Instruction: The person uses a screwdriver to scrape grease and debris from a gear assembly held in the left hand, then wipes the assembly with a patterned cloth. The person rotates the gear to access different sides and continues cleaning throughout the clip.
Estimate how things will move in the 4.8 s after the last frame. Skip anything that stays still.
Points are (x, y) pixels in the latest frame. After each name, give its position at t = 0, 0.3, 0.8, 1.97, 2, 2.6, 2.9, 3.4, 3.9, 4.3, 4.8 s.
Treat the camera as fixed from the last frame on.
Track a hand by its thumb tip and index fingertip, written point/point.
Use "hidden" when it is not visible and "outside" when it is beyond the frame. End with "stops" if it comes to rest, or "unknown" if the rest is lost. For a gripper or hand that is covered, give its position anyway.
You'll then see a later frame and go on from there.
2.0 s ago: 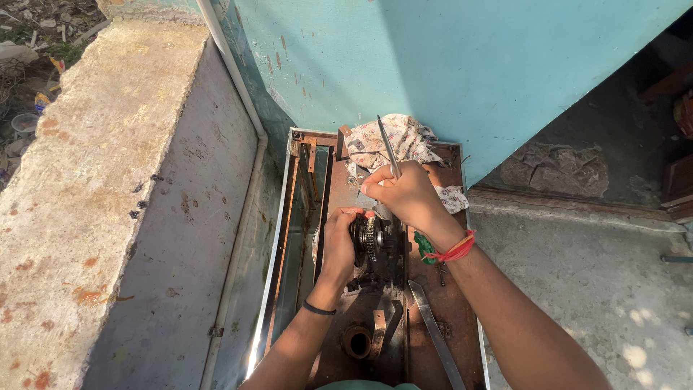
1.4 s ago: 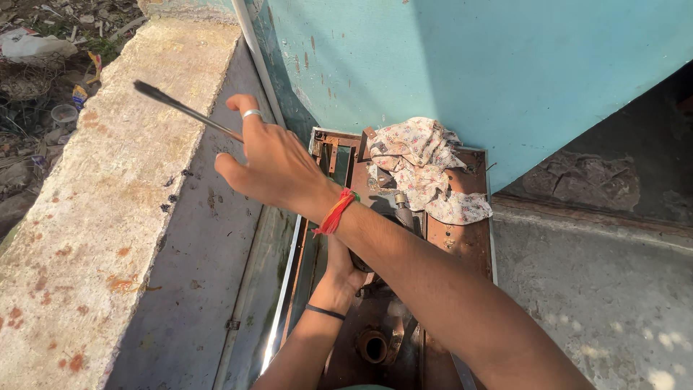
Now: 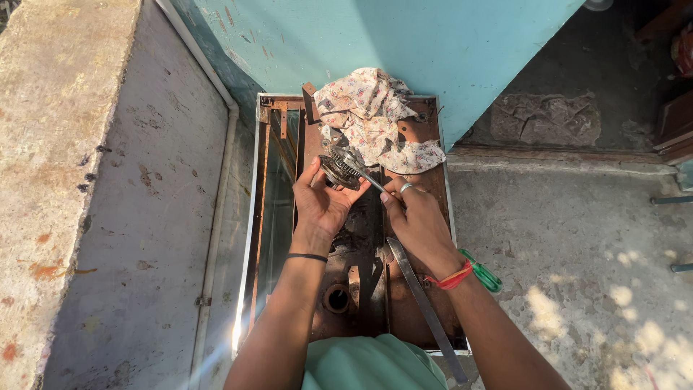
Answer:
long green-handled screwdriver: (417, 220) (422, 227) (429, 233) (429, 220) (429, 219) (422, 205) (415, 198) (408, 184) stops
left hand: (317, 158)/(340, 156) (314, 163)/(345, 162) (314, 167)/(331, 161) (348, 183)/(321, 144) (348, 182)/(321, 144) (352, 186)/(322, 144) (360, 189)/(329, 145) (364, 194)/(330, 145) (357, 190)/(326, 147) stops

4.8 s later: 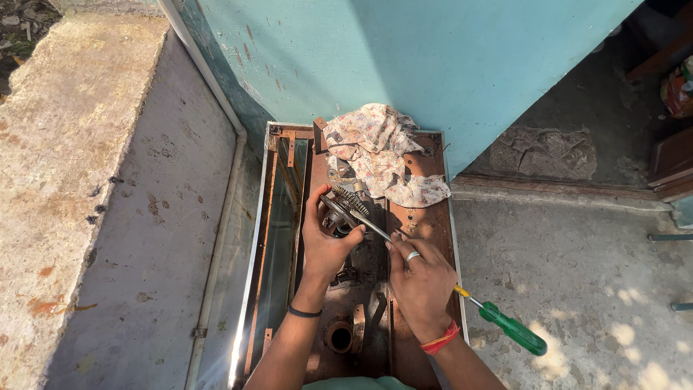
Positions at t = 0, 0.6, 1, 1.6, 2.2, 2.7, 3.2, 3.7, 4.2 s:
round metal gear assembly: (344, 210) (351, 215) (361, 219) (342, 215) (323, 212) (327, 215) (349, 208) (358, 211) (356, 212)
long green-handled screwdriver: (441, 276) (449, 275) (449, 273) (457, 277) (435, 280) (446, 311) stops
white floral patterned cloth: (380, 154) (380, 154) (380, 154) (380, 154) (380, 154) (379, 151) (389, 160) (399, 175) (437, 183)
left hand: (363, 229)/(330, 186) (364, 232)/(336, 187) (377, 240)/(346, 191) (347, 224)/(326, 195) (298, 207)/(328, 201) (299, 210)/(333, 205) (321, 202)/(352, 202) (354, 210)/(375, 205) (328, 203)/(368, 198)
right hand: (392, 245)/(394, 239) (397, 249)/(397, 242) (393, 243)/(396, 234) (415, 253)/(419, 248) (420, 265)/(425, 266) (394, 218)/(394, 207) (401, 214)/(398, 206) (370, 235)/(376, 219) (507, 190)/(497, 193)

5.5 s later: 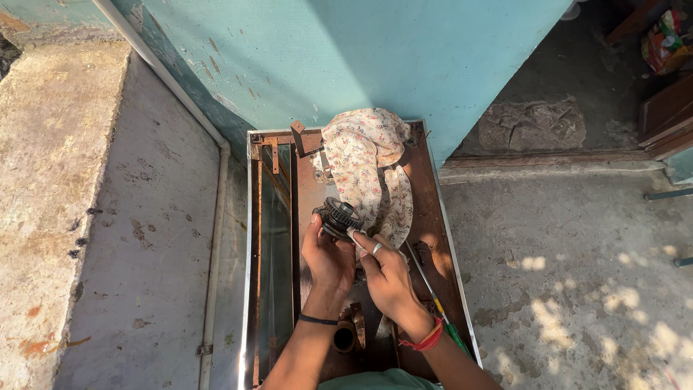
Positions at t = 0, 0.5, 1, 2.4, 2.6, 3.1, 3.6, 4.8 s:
round metal gear assembly: (339, 219) (329, 215) (324, 214) (336, 215) (339, 217) (346, 220) (351, 223) (299, 213)
left hand: (315, 215)/(334, 206) (296, 213)/(341, 199) (293, 213)/(334, 199) (336, 230)/(321, 197) (351, 237)/(321, 197) (367, 245)/(330, 201) (374, 249)/(340, 204) (290, 224)/(294, 205)
right hand: (364, 252)/(354, 234) (407, 228)/(404, 201) (384, 228)/(383, 226) (362, 238)/(355, 227) (365, 237)/(356, 228) (375, 246)/(364, 232) (382, 250)/(369, 234) (391, 220)/(424, 216)

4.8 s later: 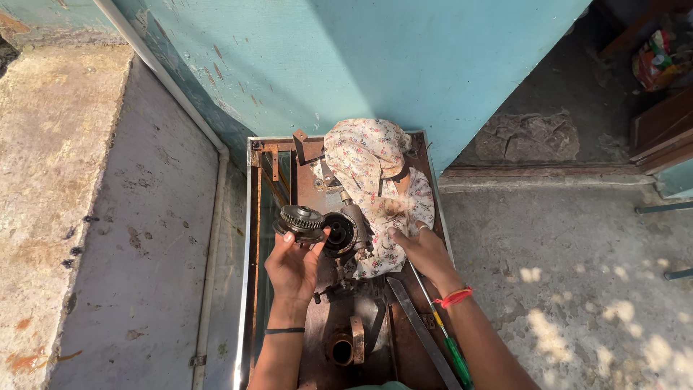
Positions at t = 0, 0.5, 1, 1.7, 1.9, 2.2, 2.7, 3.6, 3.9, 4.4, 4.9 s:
round metal gear assembly: (301, 223) (332, 227) (333, 218) (336, 203) (330, 204) (334, 206) (336, 206) (333, 209) (338, 207) (343, 210) (337, 209)
white floral patterned cloth: (379, 190) (378, 195) (370, 188) (371, 186) (366, 181) (365, 178) (366, 176) (366, 186) stops
left hand: (292, 235)/(295, 216) (294, 221)/(322, 210) (308, 212)/(335, 196) (305, 201)/(336, 184) (303, 197)/(325, 190) (308, 201)/(317, 194) (310, 201)/(319, 191) (306, 202)/(333, 199) (317, 204)/(330, 200) (326, 215)/(331, 198) (339, 228)/(318, 195)
right hand: (392, 231)/(424, 226) (407, 231)/(405, 235) (383, 237)/(386, 229) (376, 215)/(374, 202) (353, 236)/(354, 218) (357, 232)/(358, 231) (349, 232)/(350, 239) (348, 226)/(348, 230) (354, 228)/(353, 231) (366, 227)/(361, 226) (366, 225)/(360, 229)

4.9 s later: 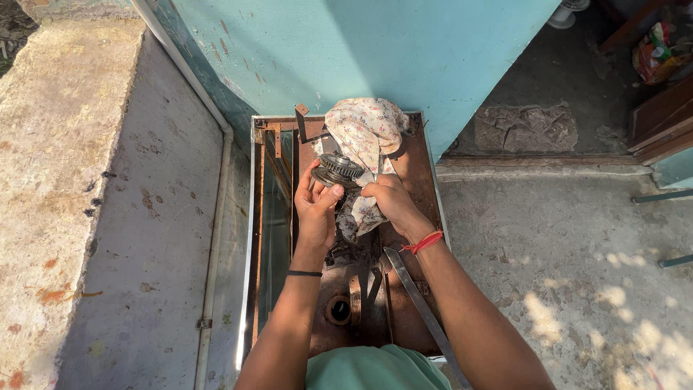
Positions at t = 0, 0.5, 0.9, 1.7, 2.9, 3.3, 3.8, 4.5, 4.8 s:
round metal gear assembly: (338, 172) (338, 172) (337, 172) (330, 187) (331, 190) (328, 193) (298, 195) (308, 170) (319, 163)
white floral patterned cloth: (367, 152) (366, 152) (368, 150) (370, 158) (365, 156) (373, 159) (384, 170) (390, 174) (390, 174)
left hand: (339, 189)/(321, 160) (357, 192)/(318, 158) (344, 186)/(319, 157) (299, 174)/(320, 163) (304, 190)/(307, 175) (298, 193)/(310, 181) (266, 194)/(289, 179) (279, 153)/(301, 152) (293, 149)/(314, 146)
right hand: (365, 191)/(360, 195) (367, 193)/(361, 194) (363, 196)/(361, 202) (361, 198)/(363, 208) (350, 213)/(352, 214) (409, 182)/(405, 175) (425, 206)/(440, 186) (434, 221)/(452, 206) (436, 222)/(454, 207)

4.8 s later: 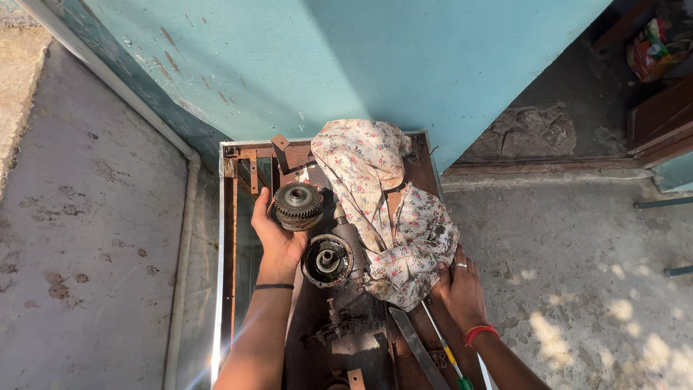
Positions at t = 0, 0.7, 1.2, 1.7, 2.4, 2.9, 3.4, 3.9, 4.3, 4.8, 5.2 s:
round metal gear assembly: (298, 206) (314, 196) (283, 234) (272, 235) (295, 229) (284, 230) (280, 230) (280, 229) (282, 230) (285, 228) (279, 220)
white floral patterned cloth: (382, 209) (382, 209) (382, 209) (382, 209) (383, 212) (347, 177) stops
left hand: (263, 190)/(291, 184) (286, 166)/(308, 171) (239, 210)/(277, 200) (235, 226)/(263, 213) (259, 217)/(283, 208) (247, 221)/(270, 206) (241, 223)/(272, 208) (238, 220)/(268, 210) (242, 220)/(271, 210) (247, 218)/(275, 207) (255, 222)/(276, 202)
right hand: (441, 265)/(461, 244) (442, 271)/(461, 248) (442, 261)/(464, 242) (446, 267)/(460, 248) (444, 237)/(449, 240) (298, 201)/(294, 199) (287, 224)/(283, 214) (285, 213)/(284, 202) stops

